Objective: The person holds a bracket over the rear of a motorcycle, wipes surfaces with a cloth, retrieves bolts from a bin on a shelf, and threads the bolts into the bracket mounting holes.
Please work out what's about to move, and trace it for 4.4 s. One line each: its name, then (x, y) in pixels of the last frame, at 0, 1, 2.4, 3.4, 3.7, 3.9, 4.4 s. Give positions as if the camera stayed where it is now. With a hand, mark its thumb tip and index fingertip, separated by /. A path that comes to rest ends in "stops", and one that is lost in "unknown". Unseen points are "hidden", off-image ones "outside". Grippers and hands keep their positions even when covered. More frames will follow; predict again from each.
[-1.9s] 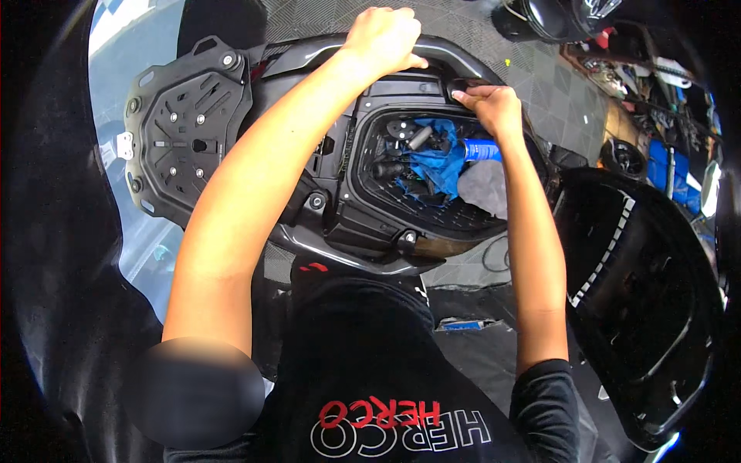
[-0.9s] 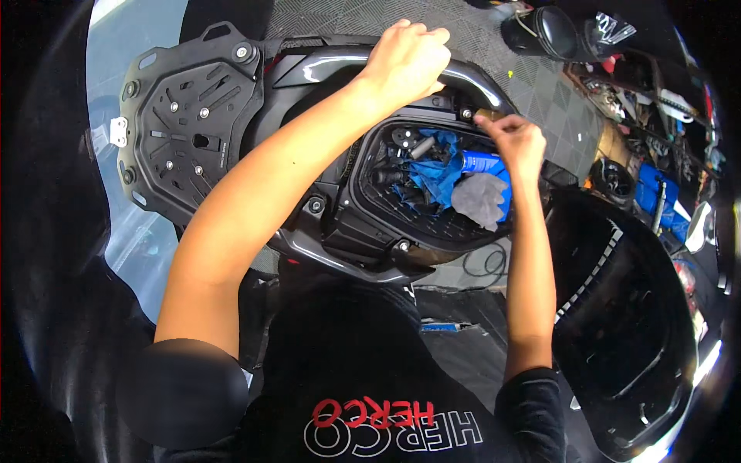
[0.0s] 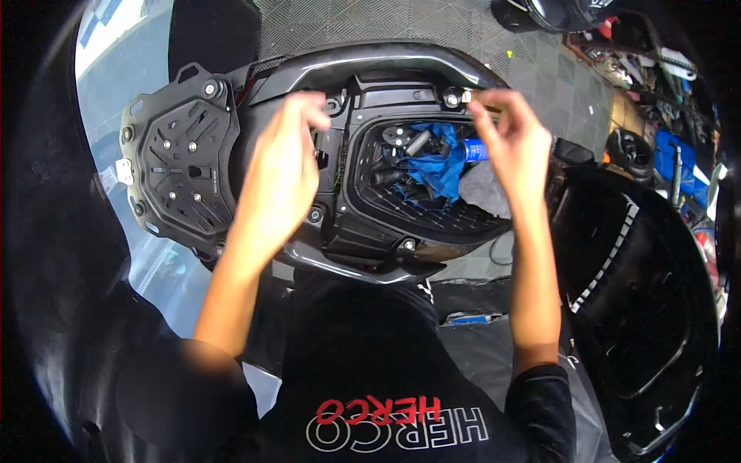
small metal washer: hidden (330, 218) (338, 101) (328, 104) (334, 101) stops
left hand: (311, 124)/(324, 105) (326, 228)/(320, 211) (333, 154)/(321, 124) (322, 222)/(323, 194) (333, 239)/(334, 202) (330, 244)/(328, 205) (332, 235)/(328, 203)
right hand: (461, 113)/(478, 102) (340, 218)/(336, 214) (341, 109)/(344, 101) (329, 112)/(347, 115) (342, 110)/(349, 106) (342, 112)/(351, 111) (340, 106)/(357, 107)

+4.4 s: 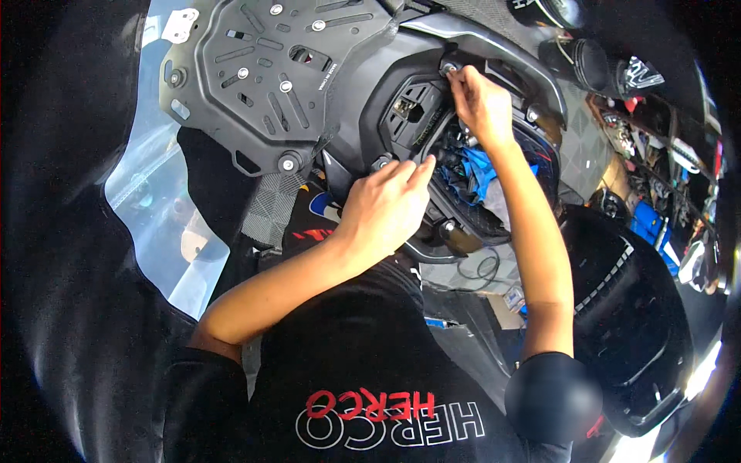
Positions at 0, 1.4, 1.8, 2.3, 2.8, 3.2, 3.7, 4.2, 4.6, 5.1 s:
left hand: (417, 190)/(428, 157) (432, 114)/(430, 74) (430, 116)/(431, 70) (429, 121)/(431, 71) (444, 73)/(438, 74) (444, 71)/(437, 71) (445, 76)/(440, 70) (447, 75)/(441, 71) (442, 80)/(443, 68) (442, 101)/(443, 73)
right hand: (449, 76)/(463, 85) (453, 79)/(460, 74) (450, 94)/(448, 76) (452, 76)/(457, 75) (449, 75)/(453, 74) (447, 74)/(451, 75) (450, 74)/(449, 76) (453, 73)/(455, 74) (455, 68)/(457, 72) (491, 166)/(479, 160)

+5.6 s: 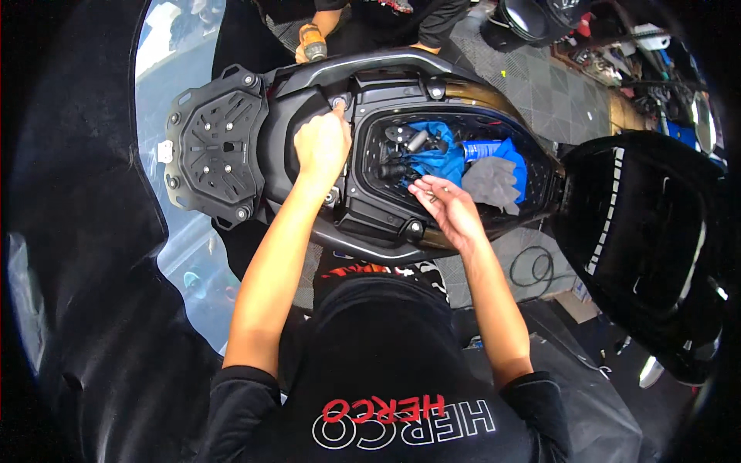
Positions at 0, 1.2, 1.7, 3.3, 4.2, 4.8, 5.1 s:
silver bolt: (433, 194) hidden hidden (429, 216) (341, 197) stops
left hand: (340, 119)/(340, 112) (315, 175)/(312, 169) (326, 195)/(324, 188) (332, 202)/(326, 194) (365, 244)/(366, 256) (347, 236)/(351, 258) (347, 235)/(349, 253)
right hand: (435, 183)/(422, 180) (434, 193)/(419, 195) (431, 214)/(422, 219) (417, 215)/(416, 218) (345, 199)/(356, 195) (349, 209)/(354, 202) (344, 205)/(353, 199)

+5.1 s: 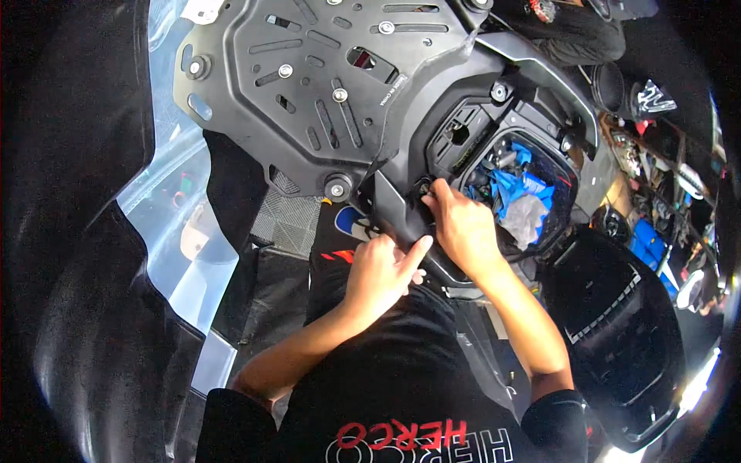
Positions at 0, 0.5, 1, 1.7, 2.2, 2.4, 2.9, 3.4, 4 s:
left hand: (430, 244)/(414, 260) (423, 244)/(414, 253) (421, 241)/(413, 254) (423, 245)/(403, 264) (456, 279)/(461, 272) (453, 284)/(465, 271) (448, 279)/(458, 267) (458, 277)/(463, 268) (385, 222)/(365, 215)
right hand: (428, 200)/(442, 199) (425, 198)/(439, 199) (418, 198)/(436, 198) (417, 195)/(438, 198) (503, 229)/(497, 236) (516, 257)/(506, 258) (436, 206)/(450, 193) (423, 192)/(436, 189) (433, 198)/(444, 186)

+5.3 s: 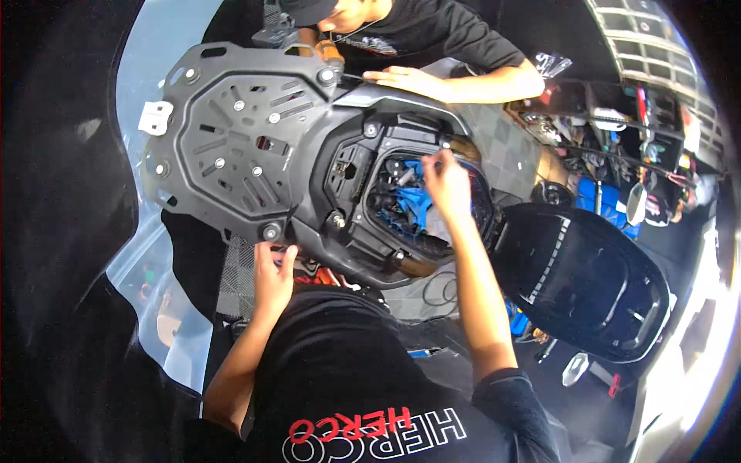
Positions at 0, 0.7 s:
right hand: (421, 160)/(434, 164) (441, 143)/(449, 148)

